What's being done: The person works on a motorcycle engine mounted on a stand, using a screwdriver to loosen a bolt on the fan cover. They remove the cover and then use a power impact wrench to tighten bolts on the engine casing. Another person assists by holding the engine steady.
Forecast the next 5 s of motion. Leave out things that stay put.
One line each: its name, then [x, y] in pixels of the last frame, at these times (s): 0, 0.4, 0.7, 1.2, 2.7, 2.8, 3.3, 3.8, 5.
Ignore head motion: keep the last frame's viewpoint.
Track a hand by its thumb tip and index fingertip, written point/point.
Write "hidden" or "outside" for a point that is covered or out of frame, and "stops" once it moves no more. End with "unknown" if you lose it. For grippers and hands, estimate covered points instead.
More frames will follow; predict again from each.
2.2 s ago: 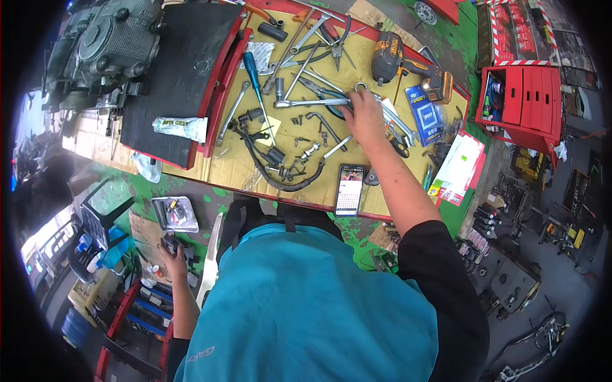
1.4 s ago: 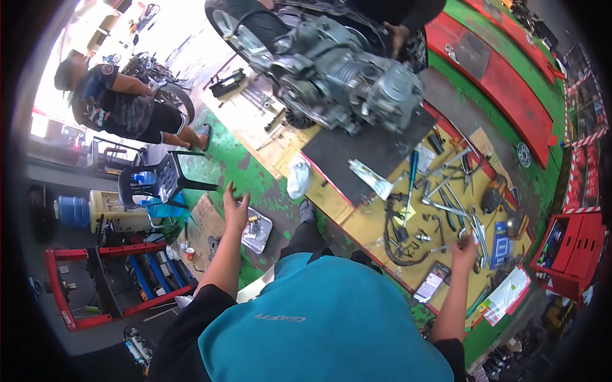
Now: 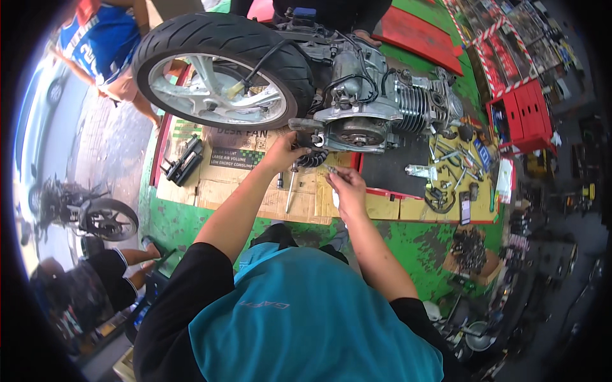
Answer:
small metal bolt: [331, 170] [317, 161] [313, 162] [312, 161] hidden hidden hidden hidden hidden
left hand: [309, 151]/[306, 138] [304, 156]/[304, 149] [301, 161]/[303, 154] [301, 159]/[304, 153] [294, 150]/[295, 139] [293, 150]/[293, 137] [278, 155]/[278, 135] [274, 152]/[275, 136] [273, 151]/[274, 137]
right hand: [332, 175]/[336, 169] [318, 165]/[322, 162] [312, 164]/[315, 165] [311, 164]/[315, 166] [314, 158]/[301, 161] [313, 158]/[298, 159] [313, 155]/[295, 155] [308, 152]/[293, 152] [307, 149]/[293, 151]

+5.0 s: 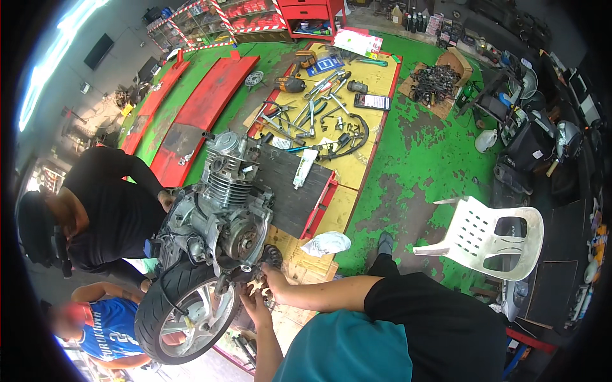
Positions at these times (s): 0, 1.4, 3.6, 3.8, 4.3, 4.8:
left hand: [257, 291]/[247, 285] [261, 276]/[267, 276] [267, 276]/[271, 279] [268, 282]/[270, 287] [269, 280]/[269, 283] [264, 274]/[267, 276]
right hand: [265, 263]/[262, 276] [466, 178]/[464, 193] [419, 133]/[425, 144] [418, 133]/[423, 145] stops

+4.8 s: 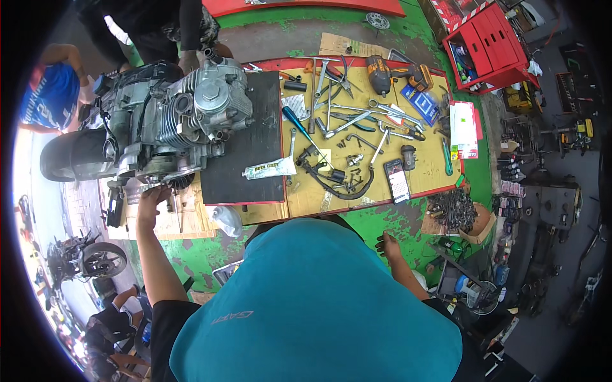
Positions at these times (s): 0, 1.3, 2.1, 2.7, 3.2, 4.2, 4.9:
left hand: [163, 187]/[165, 188] [174, 185]/[168, 185] [173, 184]/[169, 185] [172, 184]/[173, 187] [171, 182]/[174, 184] [172, 182]/[169, 184] [130, 192]/[138, 192]
right hand: [385, 231]/[377, 239] [390, 218]/[386, 228] [389, 208]/[386, 218] [384, 202]/[382, 213] [381, 197]/[378, 207] [376, 198]/[375, 208] [371, 204]/[369, 213]

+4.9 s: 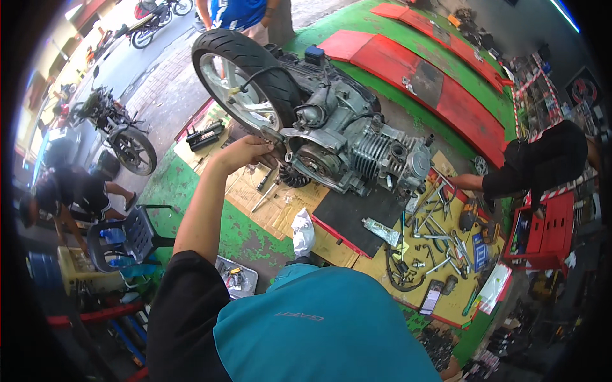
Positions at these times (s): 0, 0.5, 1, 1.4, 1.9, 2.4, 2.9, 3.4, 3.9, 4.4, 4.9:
blue T-handle socket wrench: hidden hidden hidden hidden hidden hidden hidden hidden [500, 214] [500, 214] [438, 251]
left hand: [272, 148]/[274, 156] [270, 153]/[267, 152] [262, 145]/[259, 147] [265, 145]/[260, 142] [261, 141]/[265, 145] [265, 145]/[261, 142] [264, 141]/[263, 142] [264, 142]/[266, 145] [262, 144]/[258, 138] [256, 134]/[256, 140] [252, 139]/[253, 140]
right hand: [397, 304]/[388, 311] [387, 314]/[379, 319] [386, 318]/[379, 321] [384, 318]/[375, 322] [385, 320]/[376, 324] [387, 321]/[377, 325] [388, 321]/[378, 324] [387, 322]/[377, 326] [387, 322]/[378, 325] [448, 278]/[441, 278] [434, 251]/[439, 260]

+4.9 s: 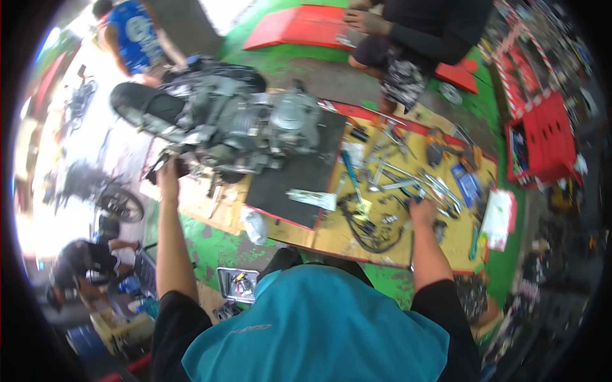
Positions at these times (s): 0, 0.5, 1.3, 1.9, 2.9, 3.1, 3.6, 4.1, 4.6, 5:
blue T-handle socket wrench: [419, 196] [404, 230] [218, 204] [207, 198] [200, 202] [196, 196] stops
left hand: [174, 158]/[178, 158] [190, 153]/[200, 159] [196, 156]/[205, 156] [191, 173]/[202, 171] [188, 185]/[200, 191] [193, 186]/[200, 194] [192, 180]/[198, 189] [198, 181]/[201, 187] [190, 201]/[201, 197] [192, 187]/[196, 191]
right hand: [411, 198]/[422, 205] [402, 237]/[393, 236] [202, 217]/[209, 210] [180, 202]/[192, 200] [191, 231]/[199, 215] [178, 225]/[180, 217] [183, 226]/[190, 212] [183, 218]/[196, 215] [182, 219]/[192, 217] [182, 215]/[200, 211]

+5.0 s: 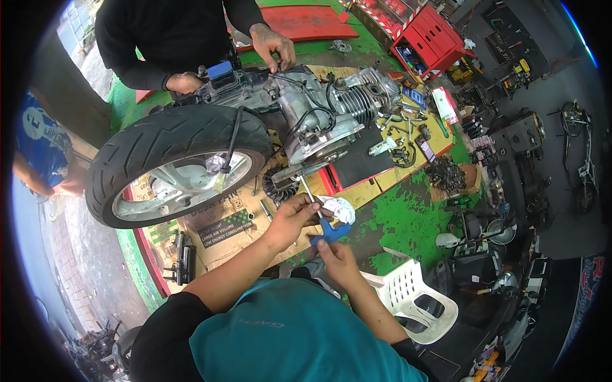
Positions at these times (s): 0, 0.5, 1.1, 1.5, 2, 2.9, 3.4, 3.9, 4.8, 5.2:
blue T-handle socket wrench: [320, 214] [320, 211] [318, 211] [320, 228] [307, 216] [307, 215] [309, 218] [309, 217] [308, 217] [308, 212]
left hand: [318, 204]/[321, 206] [322, 204]/[317, 208] [319, 201]/[316, 206] [318, 216]/[315, 216] [304, 203]/[303, 203] [308, 208]/[310, 203] [319, 221]/[309, 220] [315, 220]/[310, 212] [314, 219]/[305, 209] [311, 213]/[308, 205]
right hand: [313, 250]/[313, 234] [325, 250]/[339, 226] [306, 236]/[327, 225] [315, 243]/[327, 235] [308, 226]/[312, 216] [330, 213]/[299, 230] [320, 236]/[335, 225] [317, 232]/[310, 243] [311, 238]/[322, 221] [304, 232]/[318, 215]

